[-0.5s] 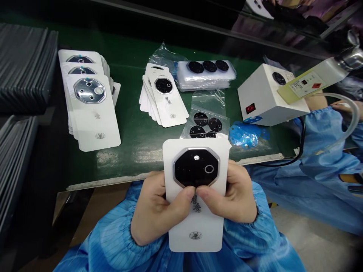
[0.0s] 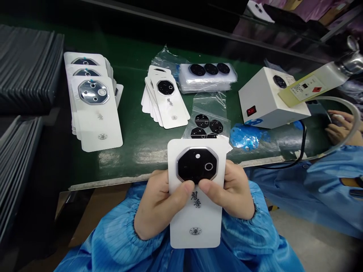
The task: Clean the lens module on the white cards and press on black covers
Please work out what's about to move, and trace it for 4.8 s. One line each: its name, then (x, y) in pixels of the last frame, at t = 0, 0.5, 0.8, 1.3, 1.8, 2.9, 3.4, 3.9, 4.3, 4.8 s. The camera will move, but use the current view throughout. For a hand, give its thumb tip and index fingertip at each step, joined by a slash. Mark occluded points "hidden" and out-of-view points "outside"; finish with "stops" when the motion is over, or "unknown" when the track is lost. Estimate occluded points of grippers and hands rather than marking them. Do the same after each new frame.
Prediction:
white card with black cover fitted: (196, 193) (192, 195) (188, 209) (169, 207) (176, 101) stops
white card with film-covered lens module: (98, 114) (98, 114) (98, 114) (98, 114) (93, 112) (84, 114) (90, 114) (77, 104) (101, 113) (79, 114)
white card with octagonal lens module: hidden hidden hidden hidden hidden hidden hidden hidden (105, 115) (115, 115)
left hand: (192, 180)/(189, 199) (179, 172)/(169, 201) (174, 170)/(170, 192) (158, 163)/(158, 179) (124, 134)/(100, 111) (104, 133)/(81, 115) (103, 133)/(93, 117) (95, 137)/(85, 119) (96, 149)/(90, 128) (71, 154)/(64, 133)
right hand: (199, 181)/(199, 184) (209, 170)/(211, 191) (198, 181)/(208, 198) (175, 176)/(187, 184) (180, 106)/(180, 106) (165, 137)/(161, 132) (167, 136)/(162, 132) (100, 148)/(104, 113) (89, 153)/(113, 103) (111, 130)/(105, 116)

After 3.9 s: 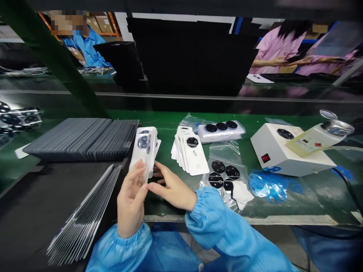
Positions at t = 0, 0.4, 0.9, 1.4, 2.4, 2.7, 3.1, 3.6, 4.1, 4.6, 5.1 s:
white card with film-covered lens module: (141, 159) (151, 164) (142, 165) (136, 162) (142, 166) stops
white card with octagonal lens module: hidden (154, 166) (160, 166) (170, 159) (171, 209) (191, 226) (197, 231) (202, 231) (205, 231) (206, 234) (206, 234)
blue protective film: hidden hidden (156, 145) (163, 139) (168, 184) (191, 200) (199, 203) (207, 205) (211, 209) (210, 208) (209, 221)
left hand: (147, 180)/(145, 169) (148, 189)/(147, 175) (137, 191)/(137, 178) (138, 183)/(138, 171) (166, 197)/(146, 166) (187, 211)/(169, 176) (196, 214)/(179, 178) (202, 212)/(195, 183) (208, 215)/(202, 186) (208, 214)/(199, 183) (210, 218)/(197, 183)
right hand: (148, 188)/(151, 163) (144, 191)/(157, 155) (159, 177)/(153, 166) (184, 161)/(162, 160) (195, 192)/(195, 202) (204, 201)/(198, 187) (209, 208)/(202, 193) (220, 203)/(219, 192) (222, 195)/(222, 201) (219, 204)/(219, 209) (218, 228)/(220, 237)

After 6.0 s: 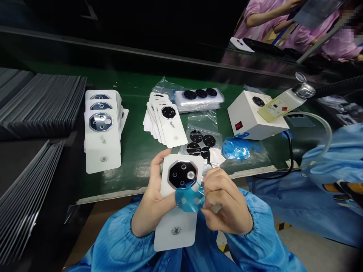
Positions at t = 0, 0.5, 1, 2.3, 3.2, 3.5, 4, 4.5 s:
white card with octagonal lens module: (179, 202) (175, 196) (177, 198) (186, 204) (187, 204) (187, 204) (188, 205) (191, 204)
blue protective film: (189, 198) (205, 198) (232, 149) hidden hidden hidden hidden hidden
left hand: (190, 187)/(167, 151) (182, 180)/(163, 146) (184, 184)/(167, 149) (194, 192)/(177, 154) (195, 190)/(179, 155) (194, 190)/(179, 154) (196, 192)/(182, 154) (201, 190)/(182, 154)
right hand: (203, 207)/(206, 211) (222, 199)/(224, 198) (237, 148)/(238, 147) (201, 180)/(203, 162) (205, 178)/(203, 163) (208, 175)/(204, 162) (210, 173)/(206, 163) (209, 176)/(207, 162)

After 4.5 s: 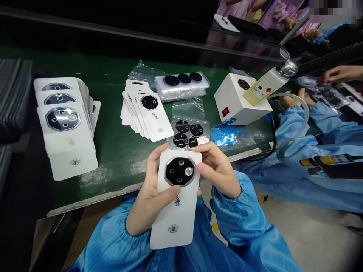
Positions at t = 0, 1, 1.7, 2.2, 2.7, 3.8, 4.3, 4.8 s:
white card with octagonal lens module: (176, 199) (216, 206) (232, 203) (253, 210) (278, 197) (256, 204) (165, 197) (168, 189)
small white wiping cloth: (203, 141) (203, 141) (203, 141) (203, 141) (203, 141) (203, 141) (204, 145) (203, 150)
left hand: (186, 183)/(165, 147) (230, 189)/(206, 150) (242, 195)/(226, 163) (278, 209)/(248, 169) (312, 198)/(296, 163) (280, 186)/(272, 170) (172, 174)/(146, 142) (176, 168)/(154, 139)
right hand: (194, 167)/(192, 152) (235, 182)/(230, 161) (256, 187)/(245, 176) (279, 195)/(266, 186) (307, 180)/(295, 176) (289, 186)/(279, 181) (204, 138)/(204, 137) (199, 141)/(202, 140)

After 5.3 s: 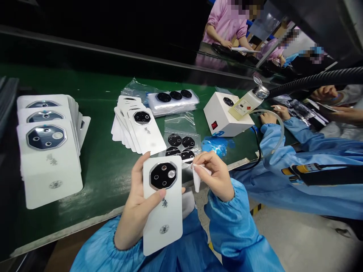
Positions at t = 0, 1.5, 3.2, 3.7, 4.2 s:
white card with octagonal lens module: (163, 203) (171, 222) (170, 214) (171, 220) (171, 226)
small white wiping cloth: (198, 176) (198, 221) (193, 219) (194, 218) hidden
left hand: (171, 184)/(146, 153) (175, 210)/(152, 168) (175, 214)/(153, 176) unknown
right hand: (196, 166)/(198, 166) (189, 210)/(186, 217) (186, 205)/(180, 216) (187, 205)/(182, 213) unknown

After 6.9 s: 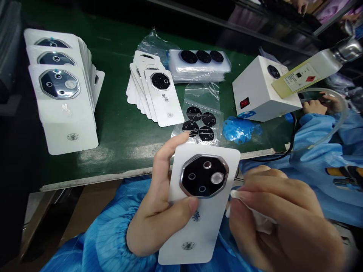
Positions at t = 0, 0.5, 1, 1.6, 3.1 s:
white card with octagonal lens module: (198, 205) (197, 206) (196, 204) (171, 186) (175, 182)
small white wiping cloth: hidden hidden (260, 193) hidden (231, 141)
black octagonal lens cover: (206, 134) (206, 134) (206, 134) (206, 132) (215, 133)
left hand: (203, 194)/(183, 135) (200, 194)/(183, 134) (198, 191)/(180, 135) (174, 168)/(149, 124) (163, 148)/(162, 125)

